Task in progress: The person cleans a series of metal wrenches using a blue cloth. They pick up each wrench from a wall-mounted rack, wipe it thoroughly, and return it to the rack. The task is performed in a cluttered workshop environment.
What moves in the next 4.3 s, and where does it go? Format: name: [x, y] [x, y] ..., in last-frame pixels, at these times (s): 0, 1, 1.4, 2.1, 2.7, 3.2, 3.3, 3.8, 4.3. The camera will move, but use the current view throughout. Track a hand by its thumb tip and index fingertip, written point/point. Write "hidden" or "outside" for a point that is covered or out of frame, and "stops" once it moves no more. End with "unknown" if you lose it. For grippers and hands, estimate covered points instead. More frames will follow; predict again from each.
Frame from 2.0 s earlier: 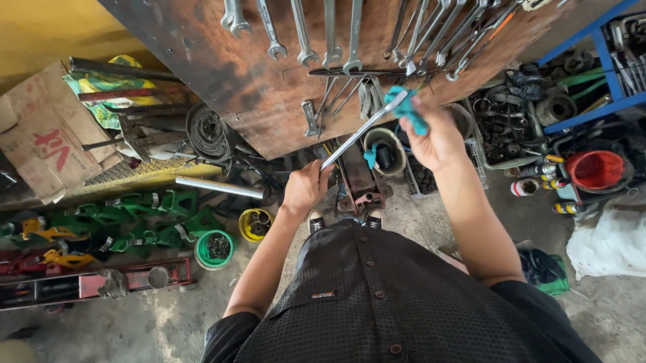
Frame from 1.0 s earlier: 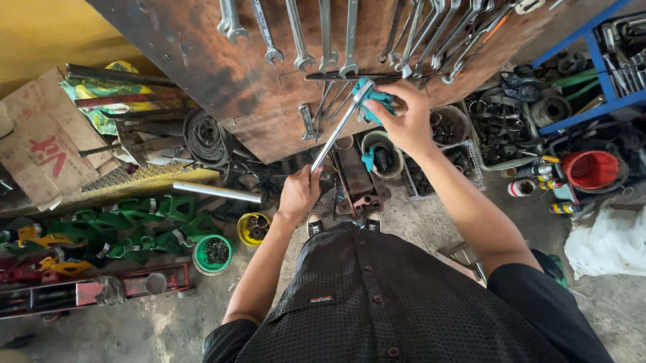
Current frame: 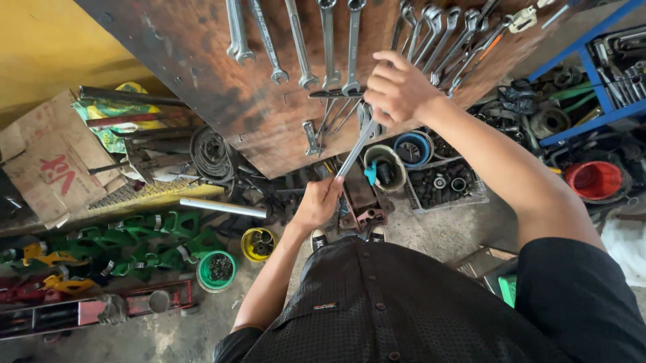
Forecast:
large shiny combination wrench: [360, 143] [372, 122] [378, 124] [363, 124] [333, 117] [330, 114] [346, 122] [365, 143] [363, 130]
blue cloth: [362, 112] [392, 87] [386, 99] [378, 101] [345, 142] [423, 112] [445, 96] [398, 85] [391, 90]
left hand: [340, 178]/[336, 193] [358, 164]/[358, 187] [364, 161]/[366, 186] [345, 152]/[359, 172] [330, 72]/[335, 72] [279, 101]/[285, 100] [294, 126]/[298, 126] [352, 185]/[344, 202] [353, 174]/[352, 194]
right hand: [367, 103]/[376, 101] [428, 57]/[384, 73] [418, 71]/[375, 91] [352, 84]/[355, 103] [323, 136]/[324, 142] [396, 103]/[403, 118] [418, 80]/[421, 103] [419, 53]/[394, 88] [384, 85]/[392, 74]

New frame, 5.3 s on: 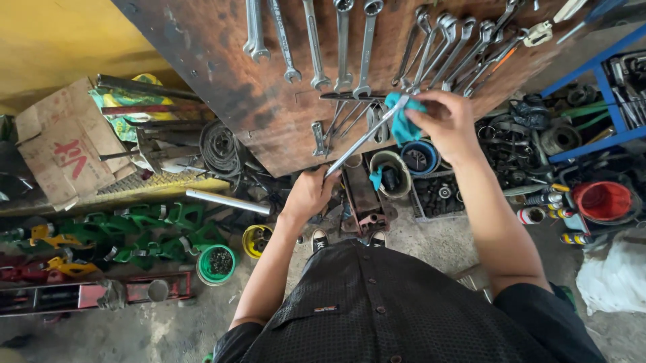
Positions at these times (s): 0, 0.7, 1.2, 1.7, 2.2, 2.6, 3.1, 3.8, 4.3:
large shiny combination wrench: [363, 139] [361, 146] [382, 164] [373, 175] [374, 159] [363, 136] [373, 137] [338, 160] [291, 150]
blue cloth: [404, 117] [426, 121] [420, 106] [419, 120] [390, 127] [360, 157] [378, 145] [347, 183] [330, 201]
left hand: [336, 174]/[330, 178] [341, 181]/[331, 193] [360, 200]/[353, 226] [341, 207]/[331, 230] [360, 192]/[357, 221] [351, 170]/[352, 201] [349, 171]/[363, 179] [339, 121]/[348, 132] [261, 85]/[278, 97]
right hand: [413, 109]/[413, 98] [435, 107]/[406, 111] [441, 71]/[415, 89] [399, 104]/[399, 127] [419, 96]/[404, 83] [355, 118]/[349, 137] [354, 133]/[359, 148] [326, 181]/[334, 192] [307, 208]/[329, 208]

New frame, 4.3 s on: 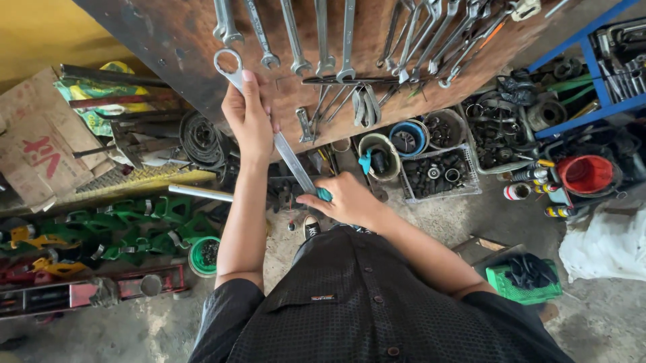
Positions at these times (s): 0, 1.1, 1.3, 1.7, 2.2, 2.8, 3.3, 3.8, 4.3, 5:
large shiny combination wrench: [281, 143] [281, 124] [271, 116] [283, 110] [297, 79] [299, 61] [317, 64] hidden hidden [343, 39]
darker steel combination wrench: [292, 32] [292, 32] [292, 32] [292, 32] [286, 4] [306, 29] [349, 61] [384, 95] [394, 121] [427, 122]
blue cloth: [323, 194] [321, 171] [313, 166] [326, 41] [315, 20] [349, 37] [382, 76] [408, 112] [424, 131] hidden
left hand: [245, 75]/[264, 87] [249, 84]/[263, 82] [242, 86]/[260, 89] [276, 70]/[284, 81] [299, 53]/[310, 60] [303, 24]/[315, 32] [317, 15]/[325, 27] [332, 47]/[323, 58] [382, 154]/[390, 151] [395, 179]/[401, 190]
right hand: [300, 202]/[323, 201] [317, 164]/[321, 151] [312, 153]/[310, 141] [305, 34]/[312, 24] [298, 12]/[306, 8] [334, 26]/[336, 21] [366, 65]/[366, 60] [395, 98]/[396, 95] [413, 117]/[410, 116] [384, 165]/[376, 156]

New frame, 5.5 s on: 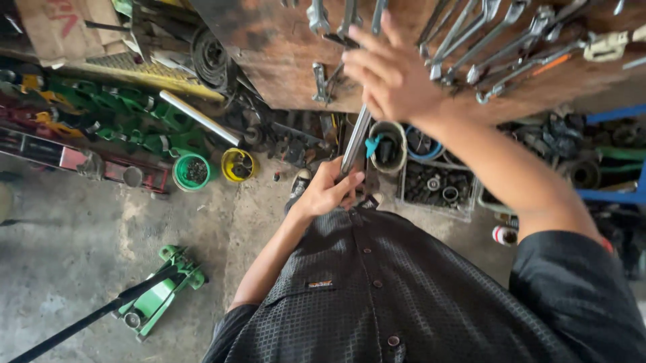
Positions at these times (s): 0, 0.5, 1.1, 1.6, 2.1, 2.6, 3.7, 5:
darker steel combination wrench: [360, 126] [355, 113] [336, 69] [320, 64] [321, 87] [321, 64] [310, 87] [355, 93]
blue cloth: hidden hidden [357, 127] [340, 125] hidden hidden [294, 40] [373, 61]
left hand: [361, 174]/[352, 179] [364, 168]/[350, 166] [333, 150]/[317, 156] [316, 147]/[308, 144] [316, 151]/[308, 151] [307, 140]/[310, 144] [297, 114]/[313, 139] [335, 128]/[330, 140]
right hand: [362, 85]/[352, 71] [351, 89]/[346, 65] [309, 120]/[300, 99] [294, 102]/[288, 86] [321, 30]/[326, 31] [290, 125]/[280, 100] [302, 11]/[292, 23] [413, 14]/[358, 31]

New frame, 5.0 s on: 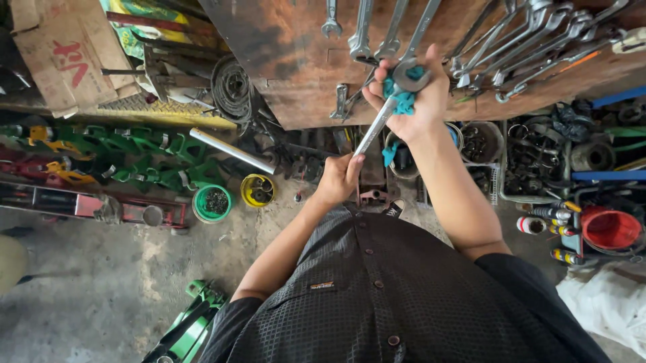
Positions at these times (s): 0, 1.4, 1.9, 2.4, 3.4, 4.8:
darker steel combination wrench: [380, 121] [372, 102] [371, 98] [364, 108] [362, 104] [363, 94]
blue cloth: [403, 93] [357, 117] [348, 123] [381, 57] [401, 54] [346, 100]
left hand: [363, 156]/[357, 168] [348, 154]/[353, 176] [347, 149]/[348, 172] [343, 151]/[346, 172] [344, 152]/[346, 172] [346, 156]/[351, 161]
right hand: [441, 46]/[388, 67] [369, 139]/[353, 132] [358, 131]/[345, 123] [383, 68]/[376, 58] [411, 58]/[401, 50] [360, 126]/[349, 120]

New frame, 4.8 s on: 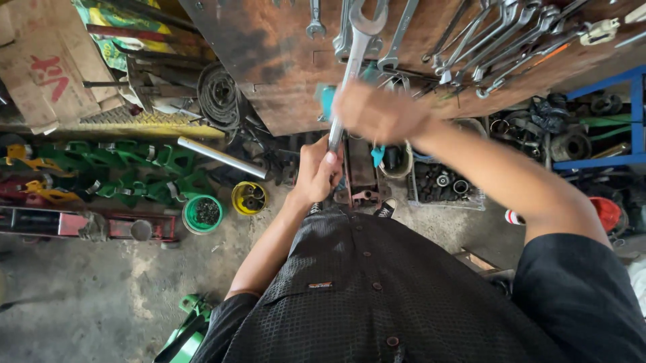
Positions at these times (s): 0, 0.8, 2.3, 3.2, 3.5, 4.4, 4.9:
darker steel combination wrench: [345, 93] [349, 98] [377, 107] [363, 107] [358, 105] [377, 134] [383, 123]
blue cloth: [329, 99] [337, 119] [389, 91] [381, 67] [357, 103] [376, 144] [363, 138]
left hand: [333, 154]/[338, 160] [306, 142]/[328, 163] [365, 145]/[356, 167] [356, 149]/[350, 169] [349, 147]/[342, 168] [364, 165]/[351, 184] [363, 183]/[355, 183]
right hand: [345, 124]/[334, 118] [339, 146]/[323, 143] [397, 101]/[399, 92] [399, 82]/[387, 57] [376, 107]/[362, 92] [371, 122]/[372, 121] [355, 139]/[359, 136]

